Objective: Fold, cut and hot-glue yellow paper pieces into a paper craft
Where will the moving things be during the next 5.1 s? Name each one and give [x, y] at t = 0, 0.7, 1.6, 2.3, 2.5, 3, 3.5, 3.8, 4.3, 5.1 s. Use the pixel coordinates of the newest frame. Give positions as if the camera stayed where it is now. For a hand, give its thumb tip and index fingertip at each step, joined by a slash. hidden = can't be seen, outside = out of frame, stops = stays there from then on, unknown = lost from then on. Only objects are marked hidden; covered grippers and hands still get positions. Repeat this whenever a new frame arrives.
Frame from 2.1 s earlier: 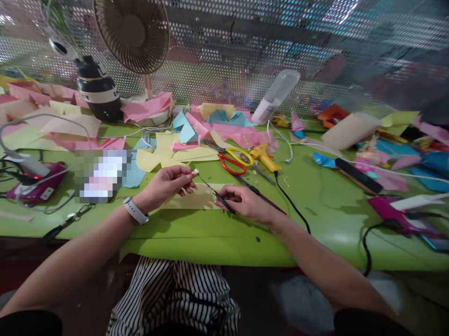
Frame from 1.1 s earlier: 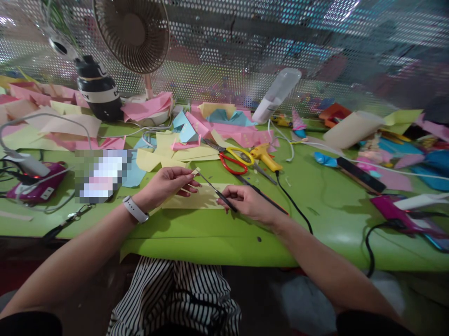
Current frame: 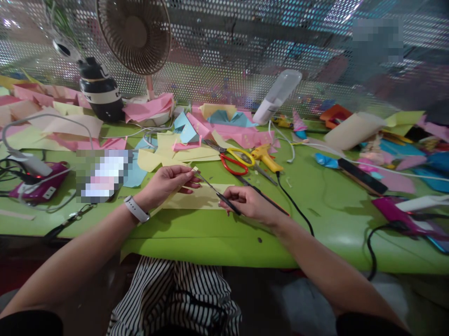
black-handled scissors: [220, 195] [221, 196] [221, 193] [221, 195] [221, 195] [220, 195] [221, 193] [221, 194] [227, 181] [221, 196]
narrow yellow paper strip: [192, 172] [193, 172] [192, 171] [190, 169] [192, 171] [192, 172] [193, 170] [193, 170] [178, 159] [191, 169]
left hand: [195, 173]/[197, 175] [196, 174]/[198, 176] [195, 175]/[196, 176] [193, 172]/[195, 171] [195, 174]/[197, 174] [195, 175]/[198, 176] [194, 174]/[196, 175] [193, 174]/[196, 175] [182, 160]/[185, 162] [194, 173]/[195, 174]
right hand: [216, 207]/[223, 206] [217, 206]/[223, 207] [218, 205]/[224, 206] [217, 208]/[224, 206] [215, 208]/[224, 206] [216, 208]/[224, 207] [217, 204]/[223, 205] [217, 203]/[222, 205] [225, 192]/[228, 196] [215, 208]/[223, 206]

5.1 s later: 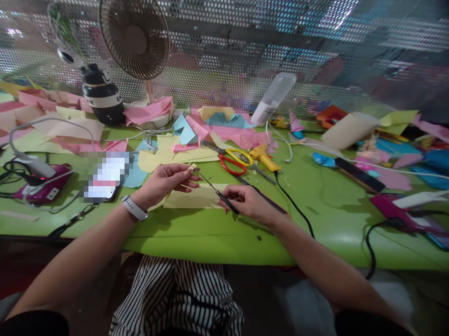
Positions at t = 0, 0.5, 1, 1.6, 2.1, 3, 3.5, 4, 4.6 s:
black-handled scissors: [220, 194] [219, 195] [218, 194] [219, 192] [221, 188] [218, 193] [218, 192] [218, 191] [222, 183]
narrow yellow paper strip: [191, 169] [191, 170] [191, 169] [191, 169] [190, 164] [192, 168] [191, 168] [189, 169] [177, 158]
left hand: [193, 172]/[194, 173] [194, 173]/[196, 174] [194, 173]/[195, 174] [192, 172]/[193, 174] [191, 168]/[193, 170] [193, 172]/[194, 172] [192, 172]/[193, 172] [190, 171]/[191, 172] [179, 158]/[183, 159]
right hand: [214, 206]/[222, 205] [213, 208]/[221, 205] [213, 208]/[221, 205] [214, 205]/[221, 202] [218, 198]/[224, 201] [212, 206]/[221, 205] [213, 203]/[221, 204] [213, 202]/[221, 203] [217, 197]/[222, 196]

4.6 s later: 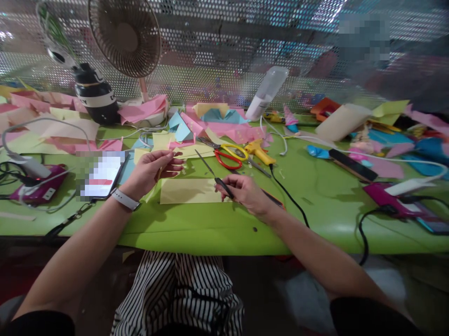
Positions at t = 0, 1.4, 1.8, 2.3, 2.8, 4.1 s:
black-handled scissors: [216, 177] [212, 188] [211, 188] [211, 188] [218, 173] [240, 145]
narrow yellow paper strip: [172, 155] [184, 163] [185, 163] [184, 164] [170, 151] hidden
left hand: [173, 154]/[177, 156] [185, 163]/[188, 165] [187, 166]/[188, 167] [187, 166]/[188, 168] [174, 149]/[176, 152] [220, 113]/[219, 114]
right hand: [211, 190]/[217, 190] [206, 200]/[214, 198] [206, 202]/[213, 198] [206, 201]/[214, 200] [216, 183]/[217, 185] [244, 153]/[246, 154]

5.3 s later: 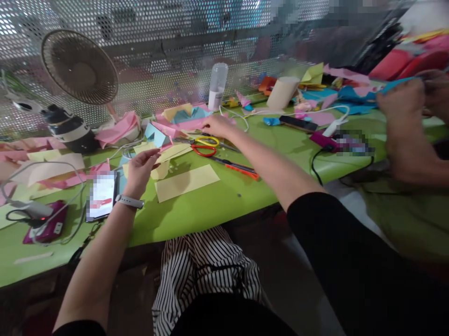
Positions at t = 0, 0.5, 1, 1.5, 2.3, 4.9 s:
left hand: [159, 156]/[159, 152] [153, 170]/[157, 161] [149, 166]/[152, 161] [147, 161]/[148, 153] [140, 158]/[143, 151] [146, 164]/[144, 154]
right hand: [203, 132]/[200, 132] [175, 160]/[172, 159] [204, 146]/[202, 145] [233, 142]/[231, 142] [226, 146]/[225, 145] [228, 135]/[232, 127]

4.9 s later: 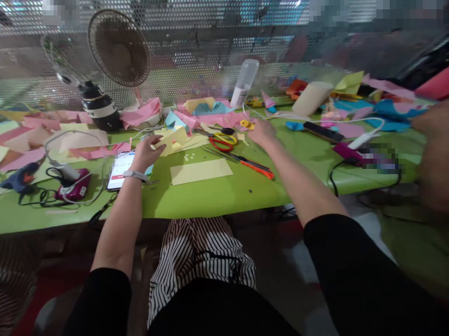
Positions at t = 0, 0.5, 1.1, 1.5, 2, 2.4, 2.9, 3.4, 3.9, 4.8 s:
yellow hot glue gun: [247, 124] [247, 126] [315, 85] [233, 108] [196, 127] [187, 139] [184, 144] [183, 144] [182, 145] [181, 148]
folded yellow paper piece: [170, 142] [170, 140] [170, 138] [171, 140] [171, 139] [177, 136] [180, 137] stops
left hand: [164, 146]/[163, 137] [162, 152]/[158, 147] [162, 149]/[157, 151] [165, 155]/[158, 154] [169, 153]/[161, 153] [172, 155]/[164, 154] stops
right hand: [247, 130]/[253, 123] [249, 132]/[250, 126] [300, 102]/[298, 99] [221, 122]/[221, 121] [186, 138]/[192, 142] [181, 151]/[185, 150] [179, 156]/[179, 148] stops

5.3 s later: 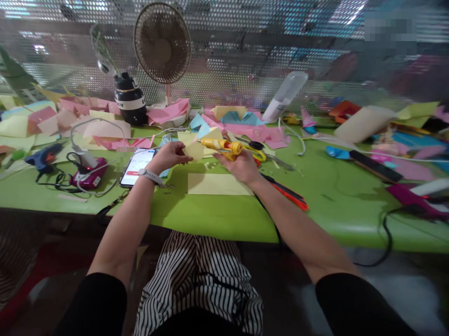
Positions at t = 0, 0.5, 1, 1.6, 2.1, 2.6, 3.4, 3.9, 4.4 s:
yellow hot glue gun: [224, 147] [287, 149] [292, 163] stops
folded yellow paper piece: [201, 146] [199, 139] [196, 135] [192, 129] [193, 133] [195, 136] [197, 138] stops
dark metal tweezers: [256, 173] [256, 173] [256, 173] [256, 173] [246, 162] [261, 154] [261, 157] [247, 149] [246, 153]
right hand: [212, 154]/[214, 151] [282, 157]/[284, 147] [294, 166]/[291, 156] [250, 152]/[248, 153] [238, 164]/[242, 164] [246, 149]/[243, 143] [227, 162]/[230, 163] [222, 156]/[225, 155] [221, 159]/[223, 158]

